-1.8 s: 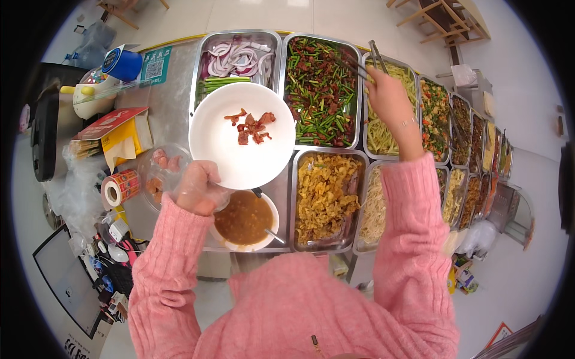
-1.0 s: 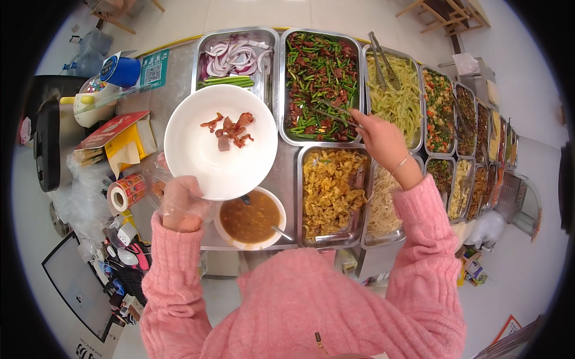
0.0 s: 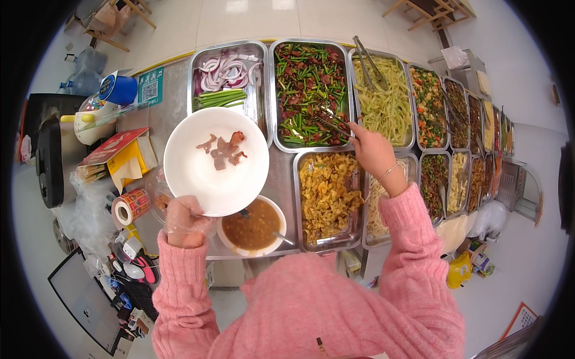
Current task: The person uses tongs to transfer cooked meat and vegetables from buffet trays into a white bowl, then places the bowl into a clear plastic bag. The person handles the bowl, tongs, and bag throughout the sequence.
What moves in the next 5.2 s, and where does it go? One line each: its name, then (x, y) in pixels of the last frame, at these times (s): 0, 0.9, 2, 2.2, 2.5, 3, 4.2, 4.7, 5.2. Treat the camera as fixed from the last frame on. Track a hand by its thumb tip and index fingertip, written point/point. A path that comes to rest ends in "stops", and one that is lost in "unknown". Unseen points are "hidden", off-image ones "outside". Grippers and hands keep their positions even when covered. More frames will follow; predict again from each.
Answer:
white bowl: (217, 162) (243, 148) (225, 160) (223, 161) (168, 183) (160, 191) (293, 213) (383, 266) (288, 292)
metal serving tongs: (340, 127) (345, 87) (298, 127) (260, 152) (275, 137) (236, 142) (335, 224) (443, 277) (427, 267)
left hand: (199, 210)/(205, 172) (227, 190)/(236, 156) (214, 200)/(221, 171) (212, 205)/(217, 172) (173, 231)/(167, 197) (164, 239)/(158, 208) (283, 263)/(286, 215) (370, 303)/(370, 258) (303, 323)/(271, 290)
right hand: (353, 137)/(352, 126) (355, 97)/(358, 91) (320, 143)/(314, 125) (293, 170)/(287, 144) (295, 147)/(297, 139) (251, 142)/(253, 141) (365, 248)/(364, 229) (440, 293)/(450, 277) (427, 281)/(432, 269)

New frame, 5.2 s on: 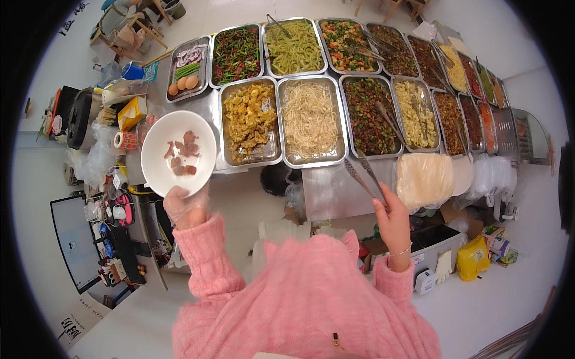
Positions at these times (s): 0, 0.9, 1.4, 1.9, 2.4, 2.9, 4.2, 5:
white bowl: (179, 154) (273, 132) (277, 99) (271, 76) (281, 64) (285, 64) (278, 72) (279, 71)
metal serving tongs: (369, 180) (334, 62) (302, 54) (313, 41) (305, 35) (299, 53) (303, 30) (303, 62)
bunch of pale green vegetable strips: hidden hidden (295, 56) (301, 45) (296, 46) (289, 58) (280, 71) (279, 66)
left hand: (185, 193)/(174, 162) (287, 160)/(269, 140) (288, 121)/(273, 105) (277, 94)/(268, 85) (283, 80)/(276, 70) (282, 86)/(279, 72) (281, 91)/(272, 79) (285, 95)/(277, 80)
right hand: (375, 203)/(382, 187) (343, 65)/(351, 66) (309, 56)/(312, 55) (322, 42)/(325, 47) (321, 35)/(323, 38) (313, 49)/(316, 48) (320, 29)/(323, 28) (322, 61)/(324, 57)

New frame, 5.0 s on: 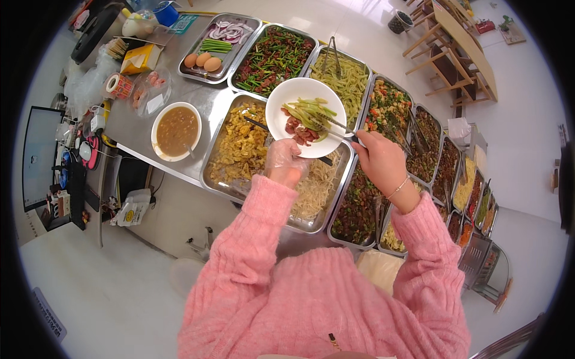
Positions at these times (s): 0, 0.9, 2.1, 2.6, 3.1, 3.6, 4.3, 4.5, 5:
white bowl: (306, 118) (308, 126) (302, 137) (306, 134) (313, 134) (337, 144) (314, 140) (318, 140) (337, 138)
metal serving tongs: (338, 129) (375, 133) (433, 185) (383, 147) (385, 139) (363, 132) (384, 133) (387, 129) (364, 142)
bunch of pale green vegetable strips: (310, 113) (313, 123) (309, 134) (313, 131) (319, 132) (344, 144) (324, 138) (328, 139) (346, 137)
left hand: (298, 151)/(299, 124) (299, 160)/(299, 133) (289, 174)/(290, 142) (294, 171)/(292, 142) (299, 165)/(299, 136) (319, 172)/(325, 145) (301, 173)/(303, 142) (303, 171)/(305, 142) (320, 170)/(326, 141)
right hand: (357, 143)/(362, 138) (382, 159)/(380, 162) (432, 197)/(418, 198) (393, 155)/(392, 155) (399, 146)/(398, 147) (381, 147)/(385, 145) (394, 141)/(393, 145) (398, 138)/(397, 140) (389, 163)/(388, 153)

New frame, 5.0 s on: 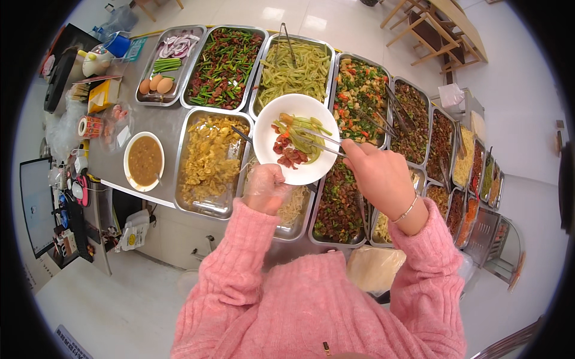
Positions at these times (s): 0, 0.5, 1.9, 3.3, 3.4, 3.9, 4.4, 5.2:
white bowl: (296, 139) (304, 140) (278, 133) (307, 148) (311, 151) (280, 157) (273, 151) (285, 146)
metal serving tongs: (322, 141) (323, 139) (365, 78) (379, 131) (367, 144) (383, 95) (356, 63) (375, 72)
bunch of pale green vegetable strips: (307, 136) (312, 136) (288, 128) (317, 144) (322, 147) (294, 154) (286, 147) (299, 141)
long golden-brown food slice: hidden hidden hidden (330, 119) (299, 138) (277, 155) (270, 149) (283, 142)
left hand: (281, 179)/(287, 143) (292, 175)/(295, 143) (262, 176)/(266, 139) (290, 186)/(297, 150) (292, 188)/(299, 153) (266, 199)/(271, 164) (258, 196)/(261, 160) (269, 187)/(274, 151)
right hand: (356, 161)/(353, 149) (353, 160)/(354, 152) (380, 79)/(379, 79) (406, 148)/(406, 136) (389, 158)/(390, 144) (396, 105)/(402, 108) (371, 64)/(369, 66) (388, 76)/(395, 78)

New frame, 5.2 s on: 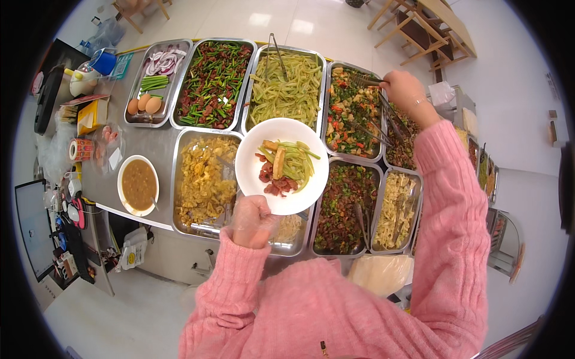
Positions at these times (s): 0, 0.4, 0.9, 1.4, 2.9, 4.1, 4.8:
white bowl: (281, 166) (297, 163) (284, 168) (282, 166) (295, 171) (302, 172) (290, 185)
metal serving tongs: (368, 82) (340, 142) (368, 75) (356, 71) (380, 143) (392, 158) (385, 144)
bunch of pale green vegetable strips: (295, 161) (310, 160) (298, 163) (296, 161) (311, 167) (317, 169) (306, 181)
long golden-brown food slice: (279, 162) (294, 159) (281, 164) (280, 162) (293, 168) (300, 168) (287, 182)
left hand: (268, 210)/(270, 171) (279, 205)/(286, 164) (270, 211)/(274, 171) (267, 209)/(268, 169) (277, 217)/(281, 176) (285, 215)/(289, 172) (275, 229)/(276, 186)
right hand: (382, 86)/(389, 86) (367, 150)/(367, 135) (378, 80)/(381, 80) (372, 72)/(371, 74) (388, 152)/(387, 154) (401, 167)/(401, 171) (396, 156)/(402, 160)

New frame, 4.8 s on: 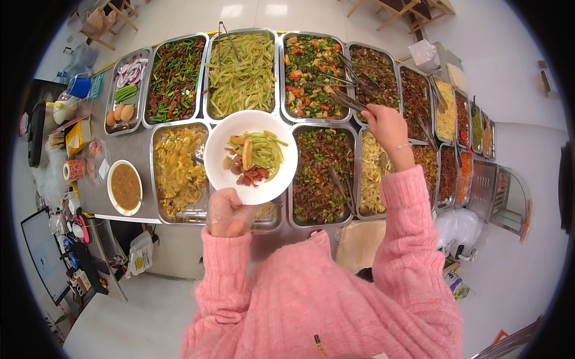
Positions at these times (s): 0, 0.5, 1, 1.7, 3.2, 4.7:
white bowl: (251, 157) (238, 158) (236, 160) (241, 156) (254, 155) (238, 154)
metal serving tongs: (349, 101) (340, 108) (342, 106) (339, 106) (333, 84) (337, 52)
bunch of pale green vegetable strips: (266, 151) (252, 150) (251, 152) (256, 149) (268, 148) (254, 146)
long golden-brown food slice: (247, 154) (234, 155) (233, 157) (238, 154) (249, 151) (234, 150)
left hand: (239, 202)/(240, 161) (229, 203)/(226, 169) (229, 206)/(225, 173) (232, 202)/(229, 170) (245, 197)/(242, 161) (230, 196)/(227, 161)
right hand: (364, 112)/(373, 115) (350, 116)/(356, 116) (357, 114)/(364, 114) (351, 113)/(358, 114) (349, 96)/(350, 96) (354, 56)/(358, 59)

